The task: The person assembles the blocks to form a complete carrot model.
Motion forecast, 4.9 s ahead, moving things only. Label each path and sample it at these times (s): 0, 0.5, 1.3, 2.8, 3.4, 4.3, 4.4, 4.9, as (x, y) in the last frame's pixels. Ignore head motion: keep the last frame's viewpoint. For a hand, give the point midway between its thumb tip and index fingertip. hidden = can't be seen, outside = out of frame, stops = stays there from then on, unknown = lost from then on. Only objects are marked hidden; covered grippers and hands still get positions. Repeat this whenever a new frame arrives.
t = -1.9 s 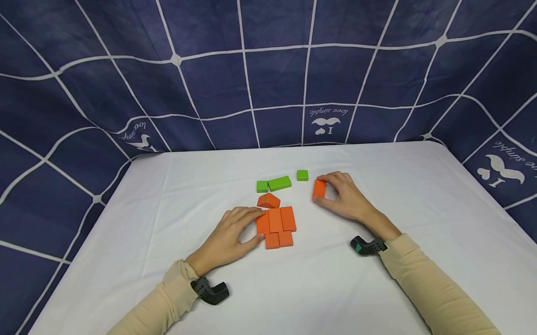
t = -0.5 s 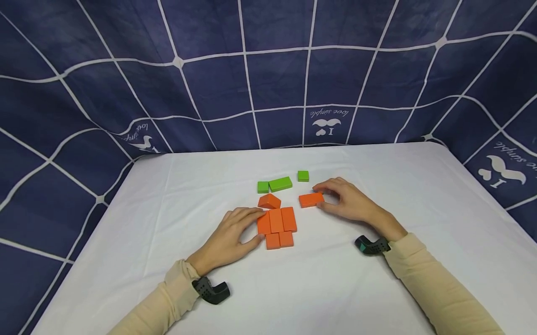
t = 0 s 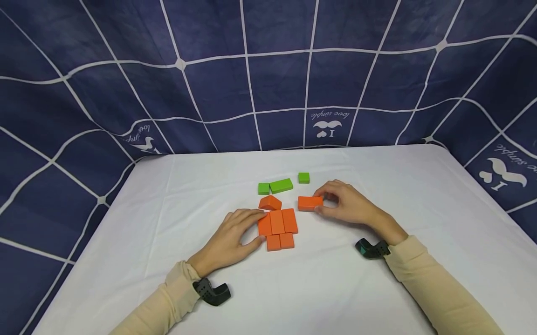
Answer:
orange rectangular block: (310, 203) (302, 214) (287, 244) (280, 255) stops
right hand: (314, 206) (306, 217) (291, 248) (280, 263) (279, 262) (287, 223) (287, 221) (286, 210)

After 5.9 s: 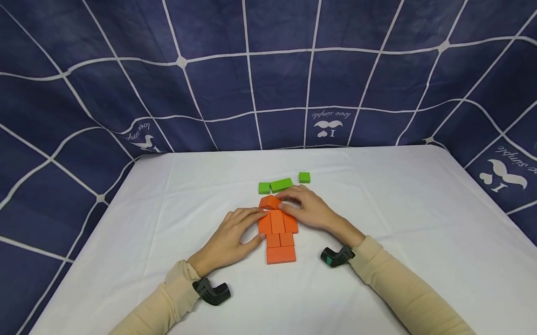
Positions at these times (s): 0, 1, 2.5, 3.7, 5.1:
orange triangular block: (270, 202) (271, 204) (279, 201) (277, 209) (274, 276)
right hand: (275, 204) (277, 204) (283, 198) (283, 207) (273, 271)

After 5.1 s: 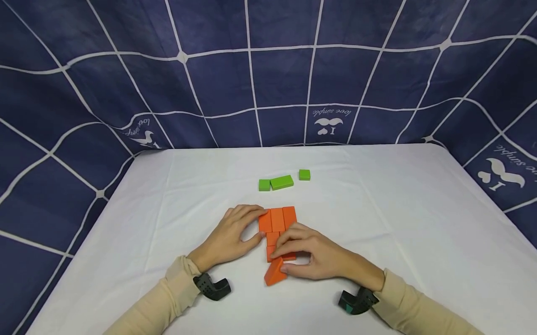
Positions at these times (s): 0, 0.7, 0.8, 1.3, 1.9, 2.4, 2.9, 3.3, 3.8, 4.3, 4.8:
orange triangular block: (275, 273) (283, 274) (284, 273) (281, 268) stops
right hand: (273, 267) (279, 272) (278, 277) (273, 279) (275, 273) (276, 273) (276, 256) (278, 249) stops

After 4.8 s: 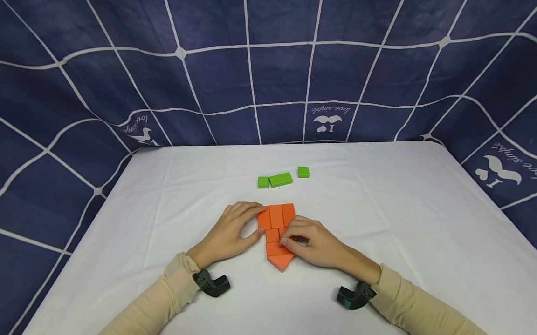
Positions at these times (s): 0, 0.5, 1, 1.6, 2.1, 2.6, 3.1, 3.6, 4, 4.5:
green rectangular block: (280, 180) (280, 180) (280, 180) (280, 180) (280, 180) (280, 180) (280, 180) (281, 182) (275, 196) (275, 200)
right hand: (278, 248) (278, 248) (278, 248) (279, 244) (287, 219) (288, 191) (284, 178) (285, 184) (281, 196) (280, 199)

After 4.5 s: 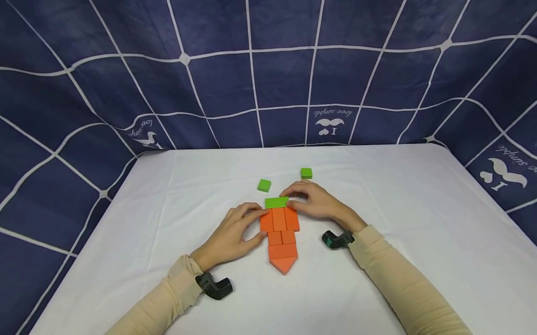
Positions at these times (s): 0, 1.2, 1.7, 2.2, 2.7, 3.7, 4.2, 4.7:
small green square block: (306, 173) (306, 173) (305, 178) (302, 181) (292, 190) stops
right hand: (282, 201) (305, 172) (301, 178) (297, 182) (288, 193) stops

